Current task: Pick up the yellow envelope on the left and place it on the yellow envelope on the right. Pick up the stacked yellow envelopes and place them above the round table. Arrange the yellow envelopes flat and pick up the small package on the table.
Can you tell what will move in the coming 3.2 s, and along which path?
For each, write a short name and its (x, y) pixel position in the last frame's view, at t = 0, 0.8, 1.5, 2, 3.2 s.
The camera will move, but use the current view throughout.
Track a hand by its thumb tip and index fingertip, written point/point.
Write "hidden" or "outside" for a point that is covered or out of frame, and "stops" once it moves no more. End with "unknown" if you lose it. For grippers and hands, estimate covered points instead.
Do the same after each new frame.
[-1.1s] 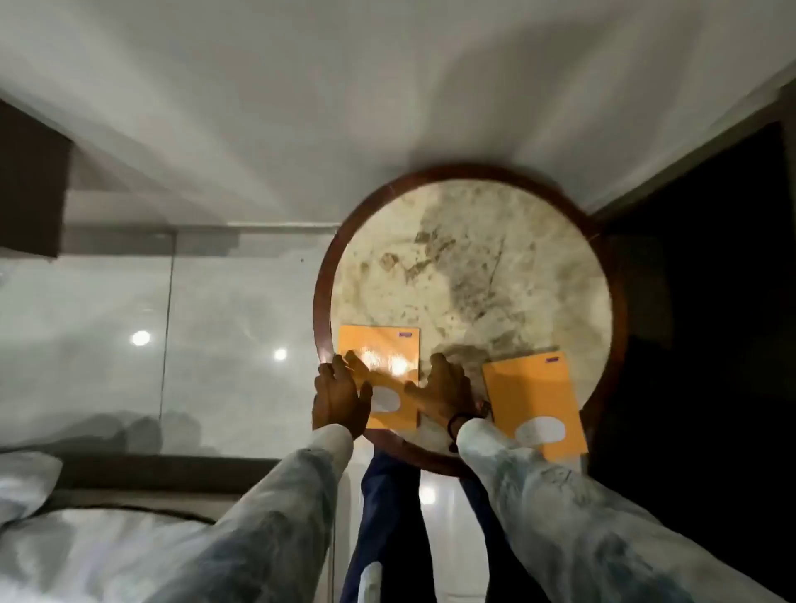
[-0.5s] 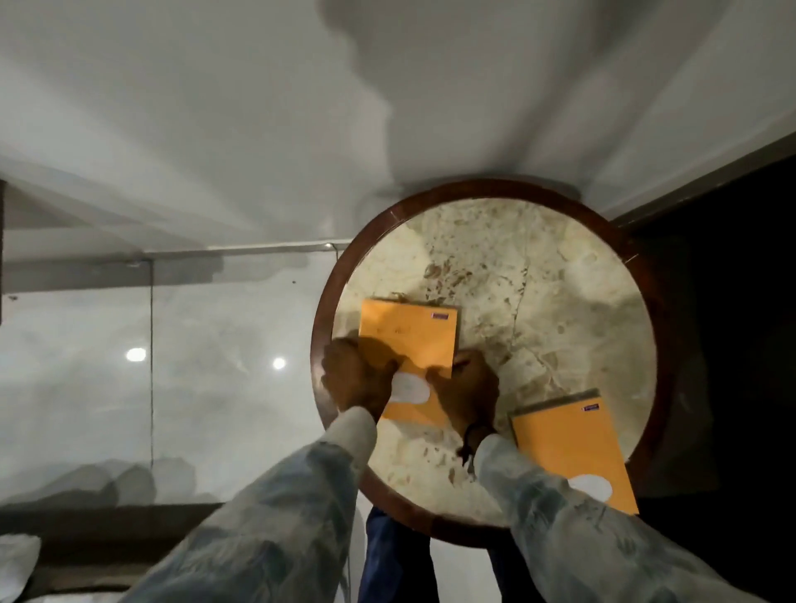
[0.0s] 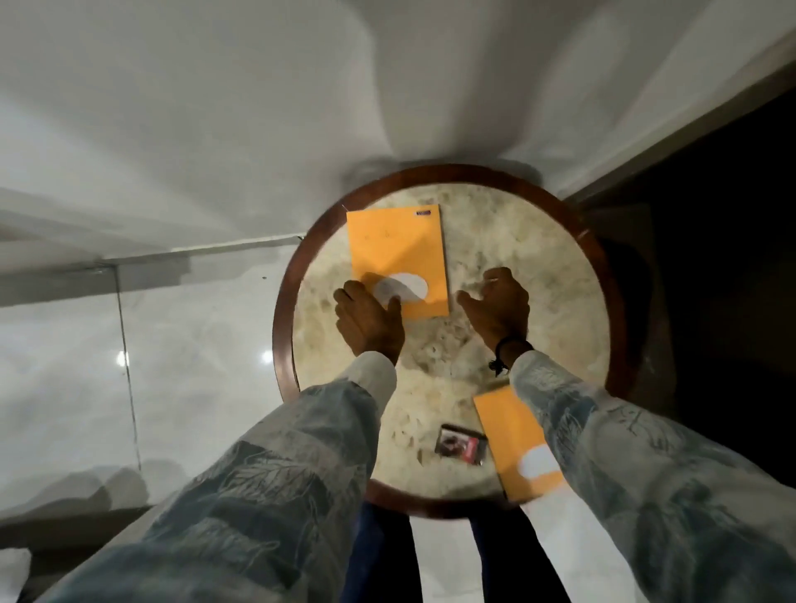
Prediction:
yellow envelope with white label: (398, 262) (370, 248) (370, 248) hidden hidden
yellow envelope with white label: (522, 441) (557, 429) (416, 260) (387, 259) (398, 258)
left hand: (396, 297)/(363, 293) (528, 449)/(513, 447) (372, 277)/(357, 271) (376, 278)/(345, 266) (378, 264)/(344, 240)
right hand: (459, 295)/(483, 282) (567, 450)/(587, 431) (425, 282)/(457, 269) (408, 271)/(432, 270) (445, 252)/(456, 238)

